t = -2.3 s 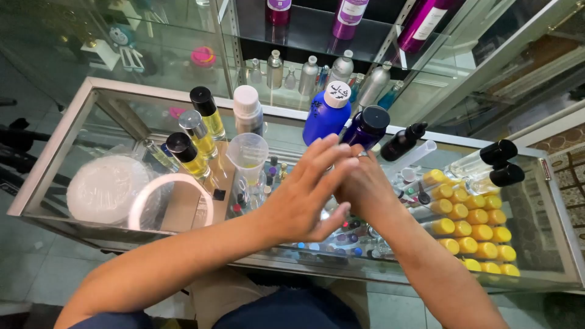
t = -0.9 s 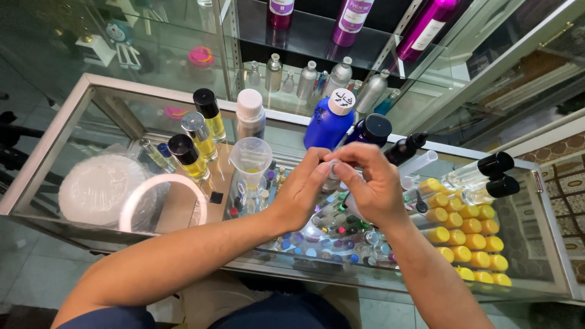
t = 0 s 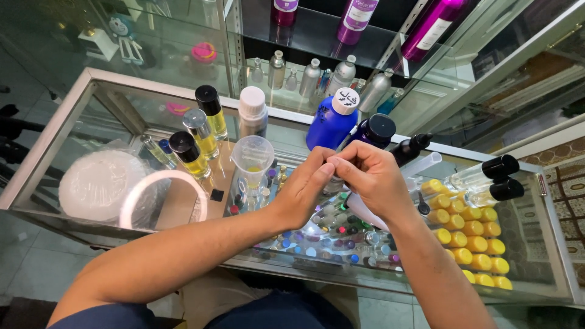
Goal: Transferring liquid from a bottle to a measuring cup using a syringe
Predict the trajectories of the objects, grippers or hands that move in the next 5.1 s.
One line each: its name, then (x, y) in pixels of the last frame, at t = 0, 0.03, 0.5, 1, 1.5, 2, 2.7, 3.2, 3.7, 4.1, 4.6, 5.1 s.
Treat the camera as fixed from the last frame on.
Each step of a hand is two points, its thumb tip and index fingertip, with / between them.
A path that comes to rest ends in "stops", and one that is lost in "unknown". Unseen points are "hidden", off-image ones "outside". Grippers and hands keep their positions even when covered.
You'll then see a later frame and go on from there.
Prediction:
white cap with red sticker: hidden hidden hidden hidden hidden hidden (353, 187) (354, 167) (359, 156) (343, 168) (337, 171) (339, 170)
left hand: (328, 163)/(342, 166) (328, 163)/(342, 166) (327, 162)/(341, 164) (326, 162)/(341, 164) (327, 162)/(342, 163) (322, 157)/(342, 160) (336, 190)/(340, 162) (336, 190)/(339, 162) (340, 189)/(344, 159) stops
right hand: (332, 160)/(332, 164) (332, 161)/(332, 165) (332, 158)/(331, 163) (329, 158)/(330, 163) (329, 158)/(332, 165) (353, 150)/(334, 154) (346, 194)/(349, 188) (353, 170)/(357, 174) (353, 169)/(360, 138) (335, 185)/(349, 165) (329, 181)/(334, 164) (331, 181)/(340, 162)

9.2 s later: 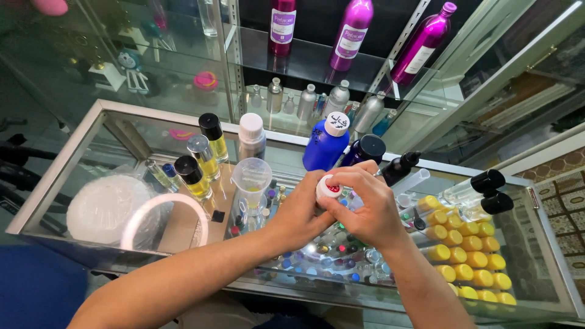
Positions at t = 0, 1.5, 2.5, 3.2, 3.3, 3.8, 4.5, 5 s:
small aluminium bottle with gold label: (322, 202) (322, 204) (304, 191) (282, 156) (281, 154) (281, 149) stops
white cap with red sticker: (330, 187) (329, 189) (310, 175) (287, 137) (287, 133) (287, 129) stops
bright blue bottle: (324, 147) (324, 147) (324, 147) (324, 147) (324, 147) (324, 147) (324, 147) (332, 181)
white cap with black handwriting: (337, 123) (337, 123) (337, 123) (337, 123) (337, 123) (337, 123) (337, 123) (340, 149)
left hand: (343, 209)/(334, 178) (341, 213)/(331, 181) (343, 259)/(361, 235) (340, 274)/(361, 257) (341, 274)/(362, 256) (341, 272)/(362, 252) (340, 249)/(353, 220) (337, 208)/(347, 165)
right hand: (321, 196)/(327, 183) (321, 201)/(327, 177) (323, 188)/(318, 171) (287, 162)/(288, 137) (286, 159)/(287, 136) (288, 155)/(287, 131) (330, 134)/(334, 105) (327, 159)/(325, 136)

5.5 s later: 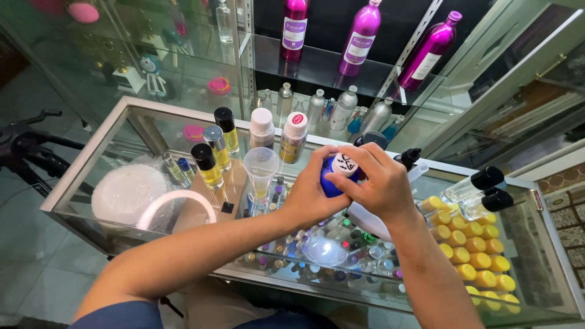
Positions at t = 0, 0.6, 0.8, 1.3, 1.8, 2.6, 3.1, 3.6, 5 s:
bright blue bottle: (334, 178) (336, 179) (336, 181) (330, 175) (331, 172) (333, 171) (334, 171) (333, 171) (324, 167)
left hand: (354, 195)/(339, 146) (358, 198)/(346, 157) (356, 200)/(345, 161) (349, 185)/(340, 156) (350, 187)/(341, 154) (351, 189)/(341, 155) (351, 190)/(341, 155) (354, 192)/(342, 154) (341, 178)/(327, 153)
right hand: (329, 170)/(337, 149) (327, 169)/(336, 156) (331, 176)/(334, 152) (334, 175)/(348, 142) (339, 176)/(342, 142) (337, 176)/(343, 141) (332, 172)/(349, 141) (336, 174)/(347, 140) (354, 175)/(359, 169)

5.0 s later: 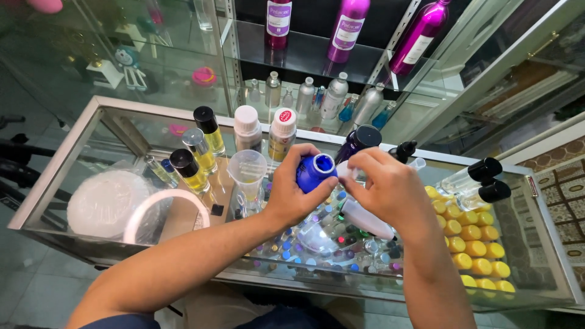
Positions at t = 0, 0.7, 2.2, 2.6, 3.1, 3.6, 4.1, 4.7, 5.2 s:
bright blue bottle: (314, 174) (316, 174) (323, 171) (324, 171) stops
clear plastic measuring cylinder: (417, 165) (417, 165) (402, 177) (337, 227) (324, 234) stops
clear plastic syringe: hidden hidden (368, 199) (368, 199) (368, 199) (368, 199) (368, 199) (363, 194) (387, 180)
left hand: (334, 179)/(317, 153) (337, 183)/(320, 152) (335, 187)/(327, 149) (338, 185)/(331, 150) (338, 184)/(331, 149) (338, 184)/(331, 149) (343, 190)/(332, 151) (348, 187)/(329, 152) (349, 196)/(331, 151)
right hand: (347, 174)/(352, 168) (350, 178)/(348, 173) (416, 178)/(412, 155) (350, 221)/(347, 212) (330, 234)/(322, 225) (324, 237)/(319, 226) (378, 204)/(368, 190) (364, 206)/(367, 192) (385, 190)/(382, 166)

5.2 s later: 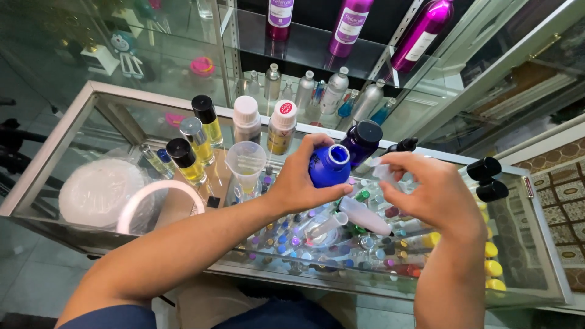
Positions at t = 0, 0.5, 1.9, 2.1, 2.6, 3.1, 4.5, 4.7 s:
bright blue bottle: (329, 166) (329, 166) (340, 177) (340, 178) (342, 180) stops
clear plastic syringe: (388, 175) (417, 186) (425, 156) (423, 156) (416, 160) stops
left hand: (350, 190)/(332, 144) (345, 191)/(328, 145) (343, 201)/(341, 152) (344, 201)/(343, 154) stops
right hand: (385, 186)/(383, 162) (434, 180)/(426, 138) (460, 151)/(429, 159) (452, 153)/(429, 160) (445, 154)/(423, 167) (448, 153)/(419, 170) (458, 152)/(416, 175) (460, 152)/(416, 175)

